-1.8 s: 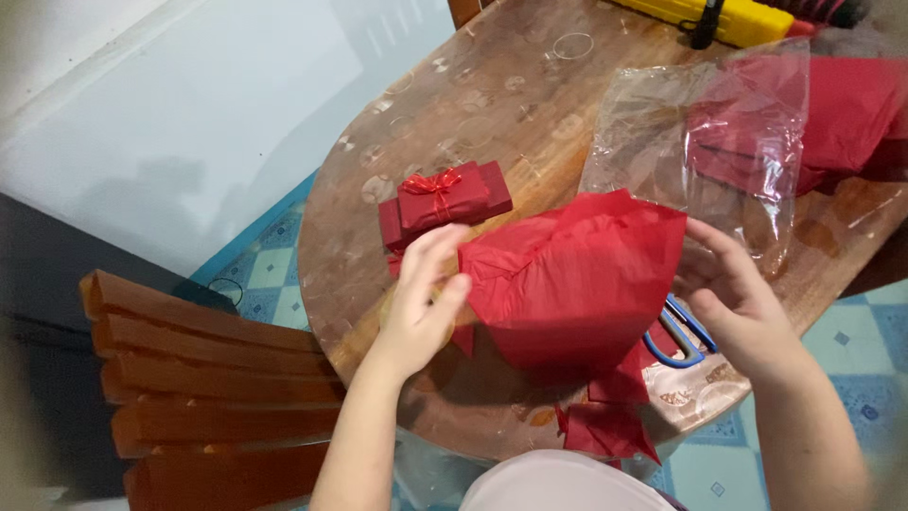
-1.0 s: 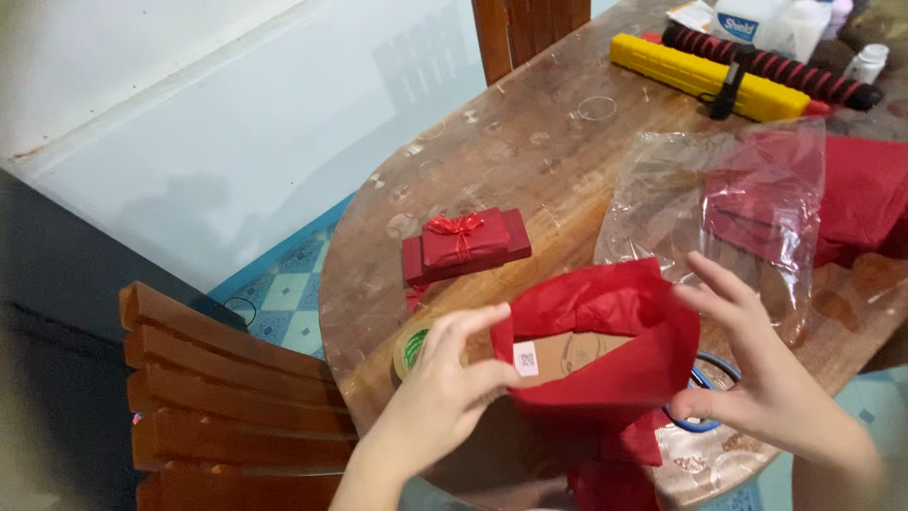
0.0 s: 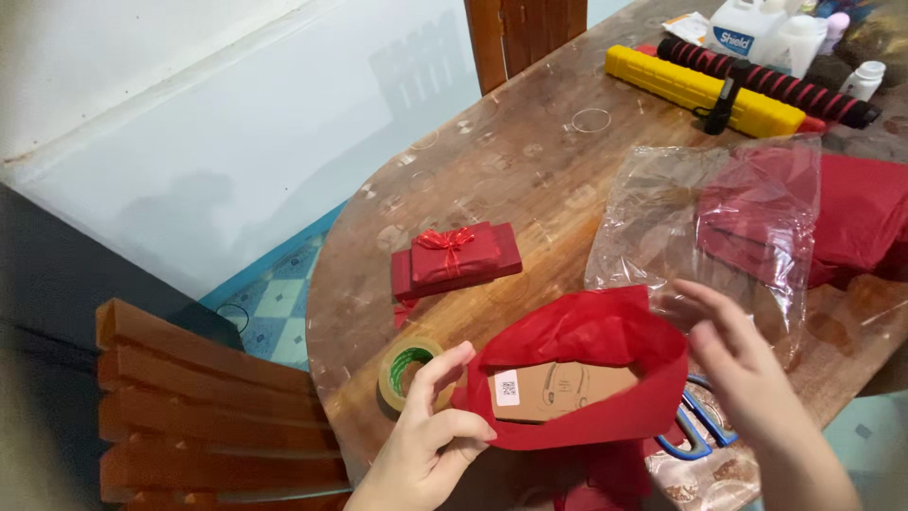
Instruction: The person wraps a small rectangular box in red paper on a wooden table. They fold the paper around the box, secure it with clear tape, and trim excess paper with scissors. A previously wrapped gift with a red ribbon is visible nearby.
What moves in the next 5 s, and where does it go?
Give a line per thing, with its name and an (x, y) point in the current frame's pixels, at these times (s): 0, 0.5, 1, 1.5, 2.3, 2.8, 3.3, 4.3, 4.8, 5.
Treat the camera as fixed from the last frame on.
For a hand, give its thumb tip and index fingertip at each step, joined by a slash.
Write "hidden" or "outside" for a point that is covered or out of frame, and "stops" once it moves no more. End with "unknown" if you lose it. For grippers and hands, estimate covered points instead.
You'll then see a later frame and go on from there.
cardboard box partly wrapped in red paper: (575, 380) (573, 378) (580, 397) (579, 386) (582, 379) (582, 377) (567, 378) (602, 382) stops
left hand: (487, 444)/(484, 437) (531, 437)/(494, 353) (537, 438)/(508, 355) (540, 420)/(495, 341) (528, 412)/(487, 343) (563, 422)/(512, 371) (699, 382)/(669, 290) (620, 322)/(628, 278) (649, 350)/(637, 351) (638, 335)/(627, 338)
right hand: (702, 322)/(674, 285) (742, 311)/(665, 271) (653, 317)/(624, 279) (494, 330)/(460, 323) (631, 318)/(605, 286) (731, 427)/(698, 379) (606, 454)/(649, 397) (616, 445)/(650, 401) (615, 446)/(653, 402) (618, 438)/(655, 403)

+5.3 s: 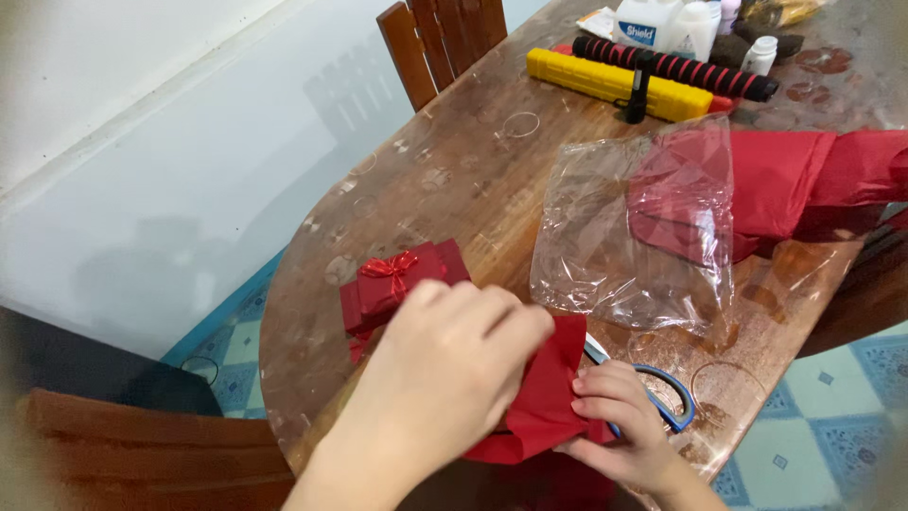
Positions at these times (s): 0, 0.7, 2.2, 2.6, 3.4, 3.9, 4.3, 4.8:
cardboard box partly wrapped in red paper: (522, 405) (509, 393) (502, 392) (500, 393) (500, 398) (502, 399) (505, 402) (498, 400)
left hand: (510, 365)/(528, 339) (538, 378)/(520, 329) (510, 450)/(501, 420) (499, 408)/(497, 411) (522, 345)/(512, 306) (489, 334)/(488, 305) (516, 347)/(514, 273) (508, 330)/(550, 260)
right hand: (561, 447)/(580, 404) (551, 453)/(541, 406) (550, 450)/(527, 402) (551, 435)/(533, 400) (551, 443)/(525, 407) stops

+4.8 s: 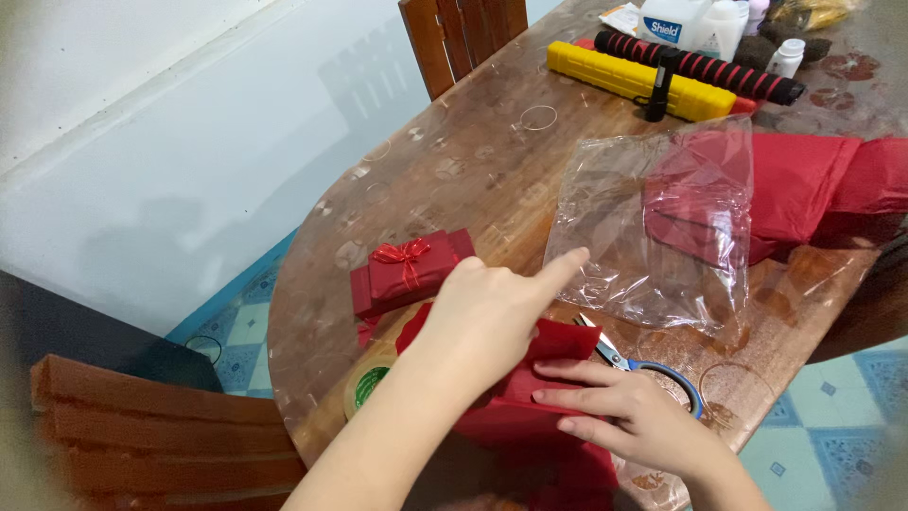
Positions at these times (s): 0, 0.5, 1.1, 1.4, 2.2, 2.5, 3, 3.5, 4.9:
left hand: (528, 316)/(576, 249) (530, 314)/(560, 278) (517, 313)/(527, 317) (514, 313)/(523, 313) (537, 361)/(527, 323) (526, 326)/(514, 329) (488, 304)/(489, 306) (548, 336)/(541, 334) (539, 439)/(539, 381)
right hand: (566, 427)/(541, 397) (628, 365)/(624, 315) (644, 368)/(595, 340) (615, 382)/(575, 353) (584, 376)/(543, 361) (580, 374)/(536, 360) (570, 374)/(536, 361) (576, 377)/(544, 367) (595, 435)/(595, 380)

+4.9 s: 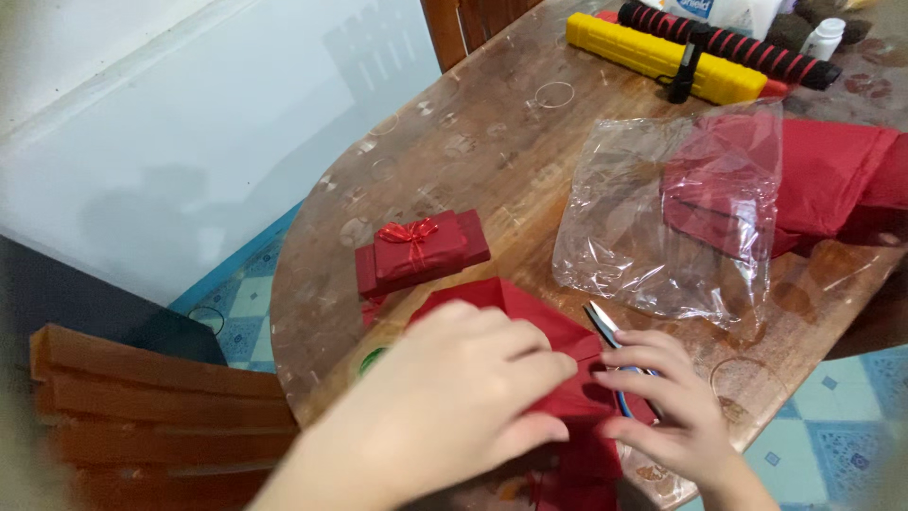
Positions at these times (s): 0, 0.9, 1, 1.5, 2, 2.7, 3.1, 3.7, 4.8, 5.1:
cardboard box partly wrapped in red paper: (518, 372) (524, 375) (523, 374) (506, 369) (516, 383) (519, 370) (490, 387) (484, 387) (483, 369) (491, 370)
left hand: (555, 442)/(557, 381) (520, 368)/(491, 372) (557, 395)/(539, 382) (554, 439)/(560, 430) (560, 344)/(550, 280) (357, 266)/(349, 259) (466, 428)/(418, 359) (471, 409)/(446, 349) (467, 405)/(445, 368) (467, 404)/(450, 372)
right hand: (604, 432)/(607, 376) (580, 421)/(583, 396) (581, 420)/(588, 396) (584, 424)/(597, 404) (597, 404)/(589, 360) (568, 345)/(565, 321) (494, 334)/(444, 288) (458, 314)/(446, 330) (520, 396)/(491, 354) (511, 360)/(454, 358)

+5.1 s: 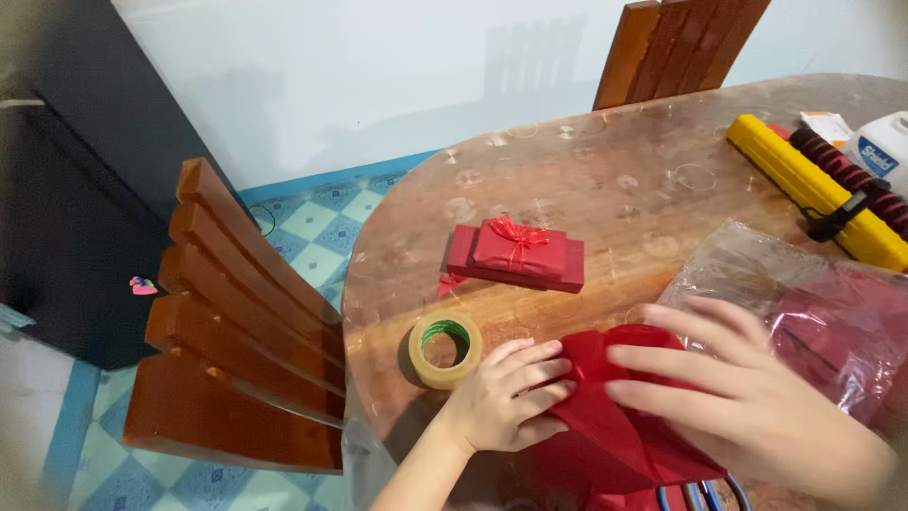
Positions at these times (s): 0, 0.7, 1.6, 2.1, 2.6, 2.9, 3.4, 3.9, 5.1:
left hand: (559, 427)/(566, 391) (560, 433)/(582, 384) (558, 435)/(585, 389) (559, 448)/(599, 403) (559, 453)/(614, 416) (559, 454)/(617, 416) (564, 452)/(617, 417) (561, 447)/(584, 396) (548, 408)/(544, 395)
right hand: (671, 412)/(625, 383) (676, 455)/(629, 432) (650, 344)/(633, 332) (658, 407)/(661, 314) (651, 407)/(673, 325) (637, 398)/(647, 334) (614, 382)/(636, 310) (635, 374)/(650, 319) (634, 483)/(634, 413)

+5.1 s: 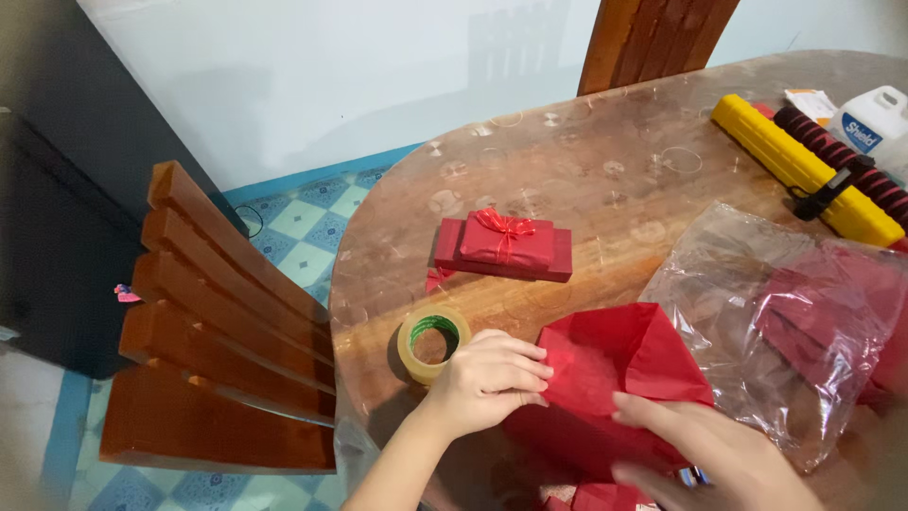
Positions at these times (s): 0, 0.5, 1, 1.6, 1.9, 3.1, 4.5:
cardboard box partly wrapped in red paper: (613, 386) (623, 409) (622, 413) (623, 407) (624, 399) (617, 406) (604, 408)
left hand: (541, 401)/(536, 388) (555, 434)/(584, 420) (552, 435)/(598, 438) (576, 435)/(595, 433) (622, 472)/(638, 460) (552, 421)/(556, 406) (612, 336)/(612, 322)
right hand: (629, 473)/(627, 403) (672, 484)/(680, 452) (655, 492)/(631, 424) (638, 477)/(619, 428) (632, 467)/(622, 432) (641, 482)/(619, 431) (633, 377)/(643, 328)

